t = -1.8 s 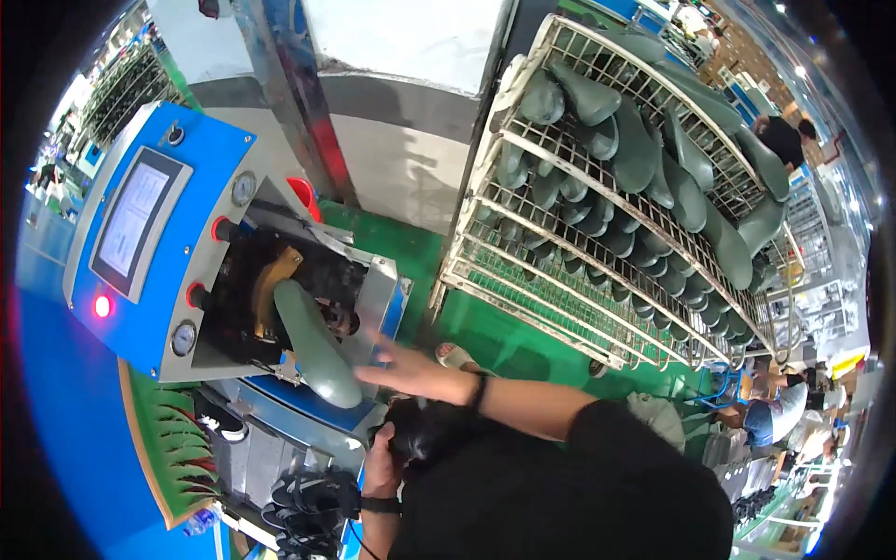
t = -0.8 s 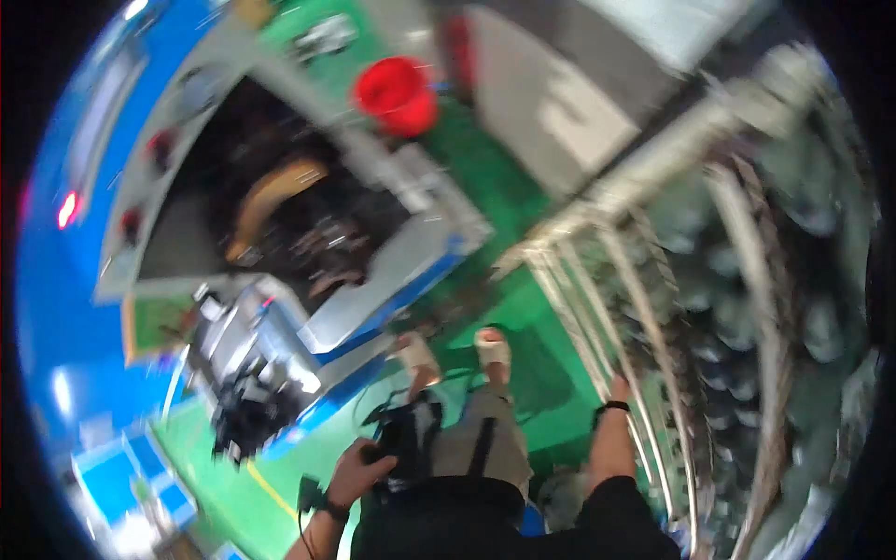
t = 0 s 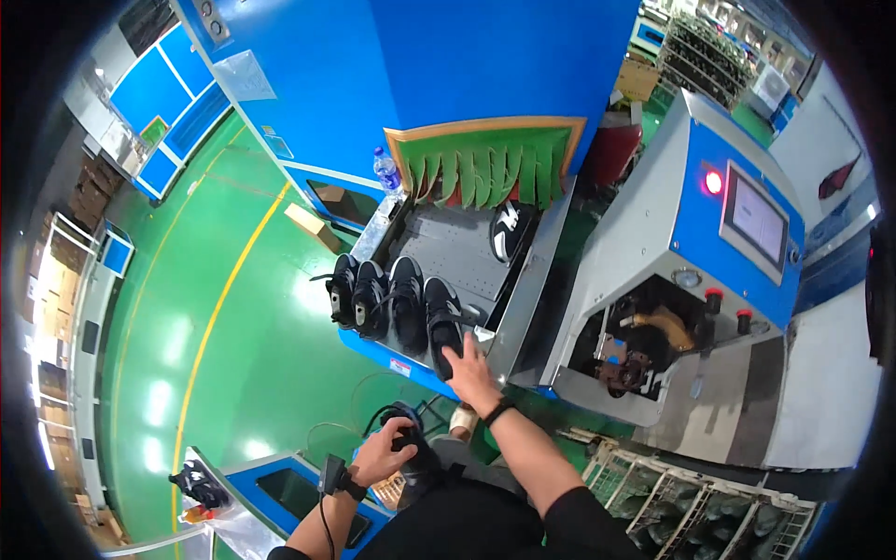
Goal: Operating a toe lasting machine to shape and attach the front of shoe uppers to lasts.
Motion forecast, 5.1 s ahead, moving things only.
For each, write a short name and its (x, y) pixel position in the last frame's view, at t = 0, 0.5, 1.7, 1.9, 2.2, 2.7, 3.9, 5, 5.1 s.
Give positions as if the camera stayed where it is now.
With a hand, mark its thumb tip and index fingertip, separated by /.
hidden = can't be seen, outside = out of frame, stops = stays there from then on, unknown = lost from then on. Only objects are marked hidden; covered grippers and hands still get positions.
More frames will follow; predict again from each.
black sneaker with white stripes: (406, 441) (414, 425) hidden hidden hidden hidden hidden hidden hidden
black sneaker with white stripes: (444, 325) (456, 419) hidden hidden hidden hidden hidden hidden hidden
black sneaker with white stripes: (507, 231) (507, 231) (507, 231) (507, 231) (507, 231) (507, 231) (507, 231) (540, 353) (551, 369)
green shoe last: hidden hidden hidden hidden hidden hidden hidden (541, 278) (553, 298)
left hand: (417, 452)/(408, 428) (447, 463)/(459, 441) (515, 435)/(520, 388) (547, 456)/(564, 431) (548, 471)/(569, 458) (584, 462)/(606, 439) (499, 379)/(500, 388) (502, 397)/(528, 383) (516, 411)/(531, 399)
right hand: (451, 382)/(451, 355) (464, 463)/(469, 443) (536, 307)/(529, 306) (578, 332)/(572, 332) (628, 369)/(625, 371) (659, 396)/(661, 396) (670, 361)/(680, 346) (598, 358)/(617, 315) (605, 364)/(611, 321)

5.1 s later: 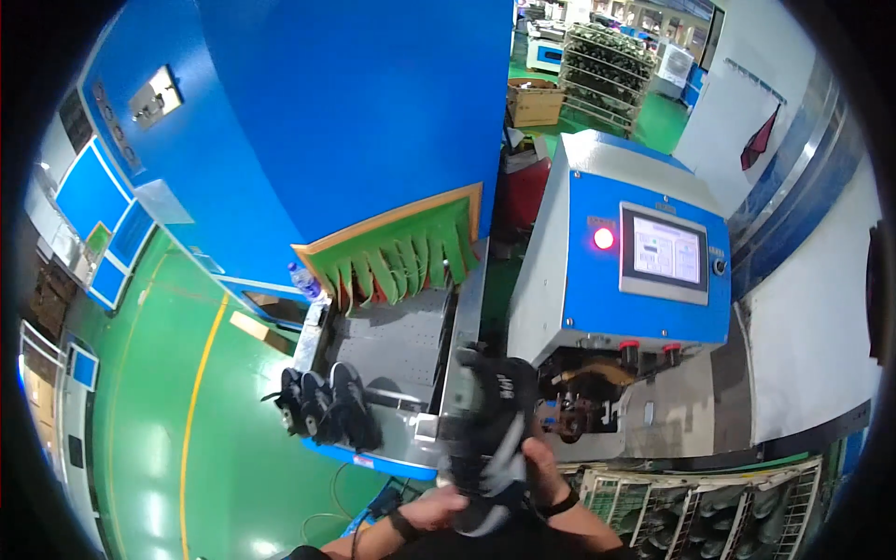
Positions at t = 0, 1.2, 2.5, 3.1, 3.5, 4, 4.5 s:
black sneaker with white stripes: (493, 442) (615, 458) (595, 465) (495, 504) (527, 548) outside (436, 477)
green shoe last: (466, 392) (597, 426) (601, 399) (585, 432) (578, 549) hidden hidden
left hand: (461, 493)/(480, 473) (544, 486)/(528, 487) (555, 465)/(565, 476) (493, 511)/(483, 500) (508, 551)/(513, 535) outside/(509, 553) (404, 500)/(395, 471)
right hand: (527, 441)/(530, 396) (612, 454)/(639, 414) (575, 494)/(599, 468) (577, 452)/(586, 434) outside/(579, 559) outside outside

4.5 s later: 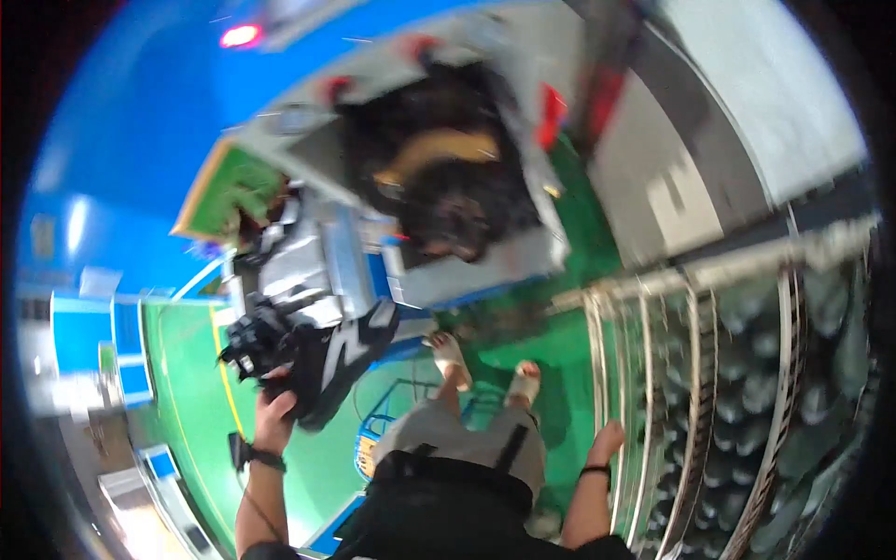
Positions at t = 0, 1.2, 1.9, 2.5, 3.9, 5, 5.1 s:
black sneaker with white stripes: (336, 361) (304, 329) stops
black sneaker with white stripes: hidden (264, 242) (158, 340) (466, 361) (470, 223) (330, 381) (364, 407)
green shoe last: hidden hidden hidden (424, 331) hidden (489, 302) (519, 360)
left hand: (292, 396)/(290, 370) (296, 278)/(280, 266) (222, 342)/(260, 343) (441, 389)/(440, 357) (423, 288)/(435, 300) (360, 383)/(371, 379) (384, 402)/(397, 392)
right hand: (608, 418)/(608, 422) (271, 124)/(287, 74) (307, 319)/(251, 296) (481, 355)/(474, 311) (456, 210)/(473, 142) (486, 362)/(504, 319) (517, 409)/(544, 375)

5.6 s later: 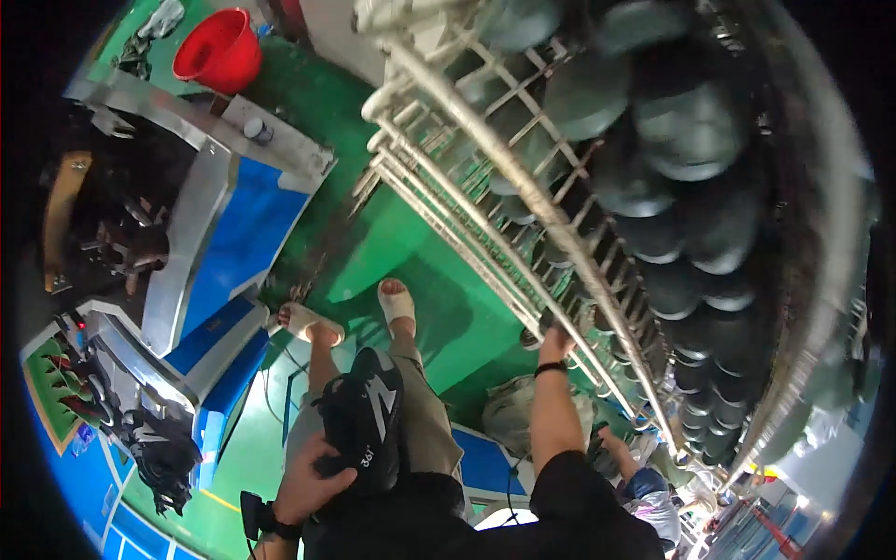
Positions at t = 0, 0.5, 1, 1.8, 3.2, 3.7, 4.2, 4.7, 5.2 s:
black sneaker with white stripes: (168, 445) (168, 445) (155, 446) outside hidden hidden hidden hidden hidden
black sneaker with white stripes: (364, 423) (272, 464) (159, 412) outside hidden hidden hidden hidden hidden
black sneaker with white stripes: (103, 409) (103, 409) (103, 409) (103, 409) (88, 405) (100, 450) (159, 414) (88, 271) (100, 222)
green shoe last: hidden hidden hidden hidden hidden (78, 437) (125, 420) hidden hidden
left hand: (351, 476)/(336, 461) (258, 521)/(246, 494) (200, 441)/(199, 442) outside (92, 415)/(99, 416) (165, 509)/(179, 466) (162, 462)/(159, 434) (143, 387)/(160, 405) (163, 307)/(171, 305)
right hand: (559, 315)/(569, 315) (510, 301)/(511, 295) (285, 293)/(289, 264) (187, 370)/(187, 359) unknown

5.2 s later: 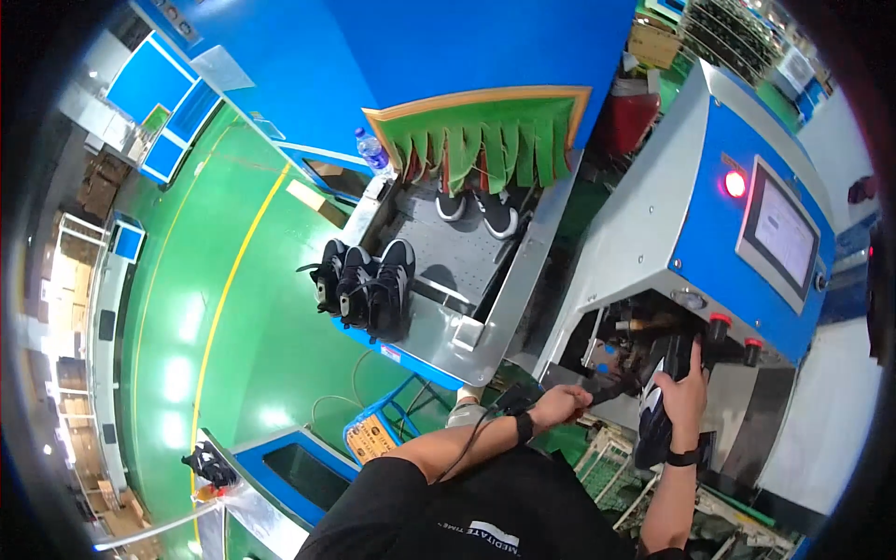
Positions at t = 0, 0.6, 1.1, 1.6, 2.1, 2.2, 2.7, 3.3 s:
black sneaker with white stripes: (662, 399) (615, 461) (627, 468) (648, 407) (642, 393) (644, 390) (626, 444) (495, 425)
green shoe last: hidden (611, 422) (622, 426) hidden hidden hidden (652, 376) (613, 396)
left hand: (586, 398)/(586, 404) (591, 457)/(598, 438) (570, 447)/(570, 454) (601, 421)/(603, 417) (552, 388)/(556, 392) (550, 386)/(553, 391) (584, 419)/(586, 440) (502, 437)/(505, 426)
right hand: (661, 384)/(699, 338) (631, 456)/(623, 429) (636, 460)/(652, 430) (646, 399)/(688, 360) (643, 371)/(688, 338) (644, 370)/(691, 340) (592, 470)/(636, 448) (583, 438)/(621, 416)

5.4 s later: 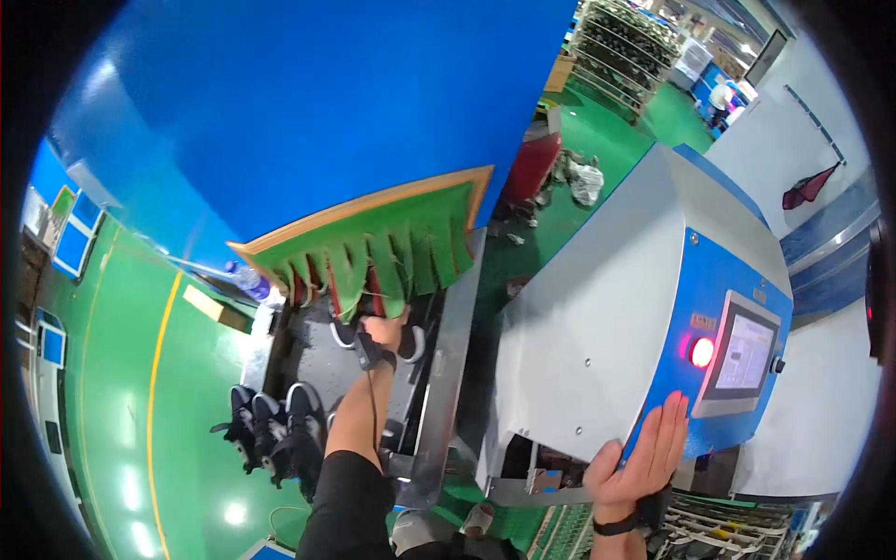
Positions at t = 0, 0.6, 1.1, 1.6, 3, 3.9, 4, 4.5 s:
black sneaker with white stripes: (400, 337) (432, 462) (570, 538) (592, 552) (601, 490) (614, 528) (619, 521) (615, 489)
green shoe last: hidden hidden (521, 515) (563, 522) hidden (587, 499) (594, 490) hidden
left hand: (409, 313)/(386, 311) (424, 501)/(414, 444) (530, 539)/(506, 524) (535, 543)/(534, 552) (492, 484)/(484, 471) (536, 535)/(535, 524) (529, 531)/(528, 523) (510, 524)/(507, 515)
right hand: (621, 440)/(661, 402) (563, 513)/(636, 462) outside/(613, 512) (593, 553)/(616, 503) (579, 502)/(622, 456) (608, 530)/(643, 483) (615, 519)/(649, 472) (607, 475)/(639, 425)

